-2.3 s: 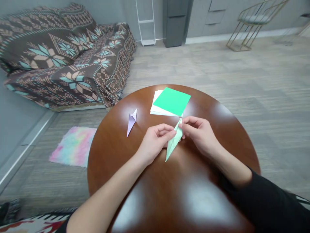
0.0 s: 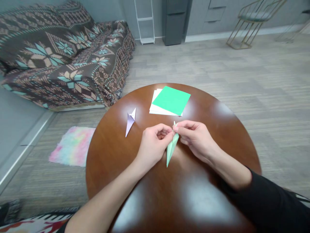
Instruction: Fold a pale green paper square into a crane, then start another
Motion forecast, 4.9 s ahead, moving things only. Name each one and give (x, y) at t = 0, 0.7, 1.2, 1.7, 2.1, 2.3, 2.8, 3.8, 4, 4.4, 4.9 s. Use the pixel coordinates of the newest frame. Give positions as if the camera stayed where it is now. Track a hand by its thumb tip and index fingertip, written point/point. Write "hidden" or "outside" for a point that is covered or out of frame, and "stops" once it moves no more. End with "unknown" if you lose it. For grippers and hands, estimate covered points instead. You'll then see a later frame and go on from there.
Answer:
pale green folded origami paper: (171, 144) (173, 144) (177, 147) (176, 144) (175, 144) (179, 141) (176, 141) (177, 135) (172, 134) (173, 116) (167, 119)
left hand: (177, 132)/(176, 135) (181, 133)/(177, 135) (183, 136)/(179, 140) (180, 134)/(178, 136) (179, 136)/(172, 141) (180, 138)/(174, 141) (177, 138)/(169, 142) (180, 135)/(175, 140) (177, 132)/(172, 138) (153, 116)/(153, 109) (171, 127)/(174, 123)
right hand: (172, 130)/(175, 130) (172, 130)/(176, 131) (186, 116)/(189, 120) (174, 129)/(177, 131) (173, 129)/(178, 132) (177, 124)/(181, 128) (177, 125)/(180, 128) (183, 119)/(185, 122) (179, 123)/(179, 122) (186, 116)/(190, 117) (181, 120)/(182, 122)

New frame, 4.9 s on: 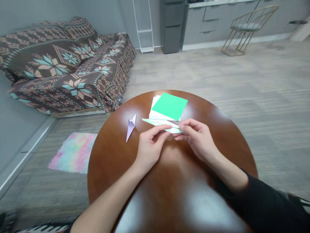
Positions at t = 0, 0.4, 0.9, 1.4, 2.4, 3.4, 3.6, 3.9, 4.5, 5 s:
pale green folded origami paper: (166, 125) (167, 125) (166, 125) (167, 126) (164, 127) (157, 131) (155, 129) (153, 124) (154, 124) (156, 125)
left hand: (169, 132)/(172, 128) (170, 131)/(172, 128) (171, 132)/(172, 133) (173, 135)/(170, 134) (171, 132)/(168, 134) (169, 135)/(173, 127) (169, 134)/(171, 128) (166, 131)/(167, 129) (167, 132)/(168, 132) (167, 133)/(169, 134)
right hand: (178, 126)/(180, 128) (175, 134)/(176, 132) (173, 134)/(174, 135) (174, 134)/(178, 137) (171, 134)/(182, 136) (175, 130)/(181, 126) (174, 132)/(179, 131) (173, 133)/(179, 135) (174, 137)/(176, 137) (172, 139)/(177, 138)

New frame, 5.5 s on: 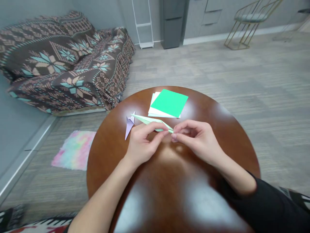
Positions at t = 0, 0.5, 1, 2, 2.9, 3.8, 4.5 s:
pale green folded origami paper: (154, 122) (154, 122) (156, 126) (155, 127) (175, 132) (177, 145) (177, 144)
left hand: (166, 132)/(168, 131) (167, 132)/(167, 131) (169, 133)/(171, 131) (170, 130)/(170, 129) (152, 120)/(150, 110) (174, 132)/(171, 136) (170, 130)/(169, 133)
right hand: (171, 138)/(175, 136) (173, 135)/(179, 134) (174, 133)/(178, 134) (174, 130)/(180, 132) (181, 127)/(184, 128) (171, 133)/(173, 140) (170, 135)/(172, 140)

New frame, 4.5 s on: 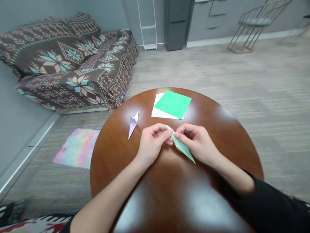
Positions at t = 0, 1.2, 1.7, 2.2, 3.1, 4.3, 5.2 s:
pale green folded origami paper: (181, 145) (177, 147) (178, 147) (178, 147) (172, 138) (167, 151) (169, 138)
left hand: (175, 130)/(173, 133) (178, 133)/(174, 134) (176, 131)/(173, 133) (172, 129)/(171, 132) (180, 138)/(177, 134) (181, 136)/(181, 143) (180, 136)/(180, 140)
right hand: (174, 135)/(176, 140) (172, 135)/(174, 141) (172, 136)/(174, 141) (172, 137)/(175, 142) (176, 131)/(179, 133) (179, 134)/(181, 137) (179, 134)/(179, 136)

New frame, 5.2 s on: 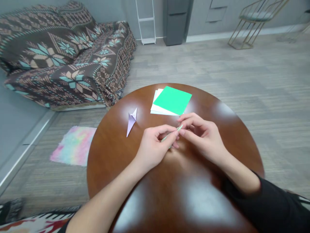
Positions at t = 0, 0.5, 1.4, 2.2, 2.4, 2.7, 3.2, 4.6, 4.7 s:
pale green folded origami paper: (170, 136) (170, 139) (172, 137) (177, 138) (177, 139) (180, 142) (173, 138) (173, 134) (175, 131)
left hand: (182, 133)/(181, 138) (184, 136)/(184, 144) (184, 136)/(182, 133) (175, 126)/(170, 131) (174, 126)/(171, 131) (179, 131)/(174, 136) (168, 122)/(164, 129) (157, 115)/(153, 118) (167, 120)/(164, 119)
right hand: (180, 131)/(181, 133) (180, 132)/(183, 136) (180, 129)/(183, 133) (175, 132)/(177, 136) (175, 133)/(177, 137) (175, 134)/(176, 137) (178, 137)/(177, 138) (174, 132)/(176, 138) (177, 130)/(178, 135)

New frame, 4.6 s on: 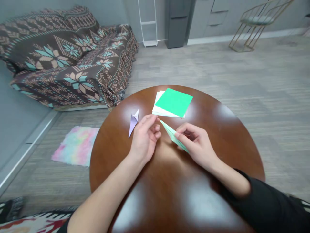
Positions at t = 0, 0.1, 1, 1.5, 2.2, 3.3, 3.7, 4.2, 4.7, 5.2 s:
pale green folded origami paper: (174, 135) (176, 132) (178, 140) (178, 145) (179, 145) (179, 146) (179, 142) (172, 147) (167, 153) (166, 154)
left hand: (159, 117)/(155, 119) (168, 121)/(165, 120) (176, 128)/(174, 128) (166, 123)/(164, 127) (176, 129)/(171, 135) (174, 128)/(170, 128) (169, 121)/(166, 121) (183, 133)/(175, 132) (182, 134)/(180, 133) (182, 136)/(178, 137)
right hand: (175, 133)/(177, 139) (178, 131)/(179, 136) (174, 132)/(177, 136) (170, 137)/(175, 142) (174, 134)/(175, 139) (176, 135)/(178, 141) (178, 133)/(179, 139) (177, 131)/(182, 134) (182, 129)/(183, 132) (180, 133)/(182, 135)

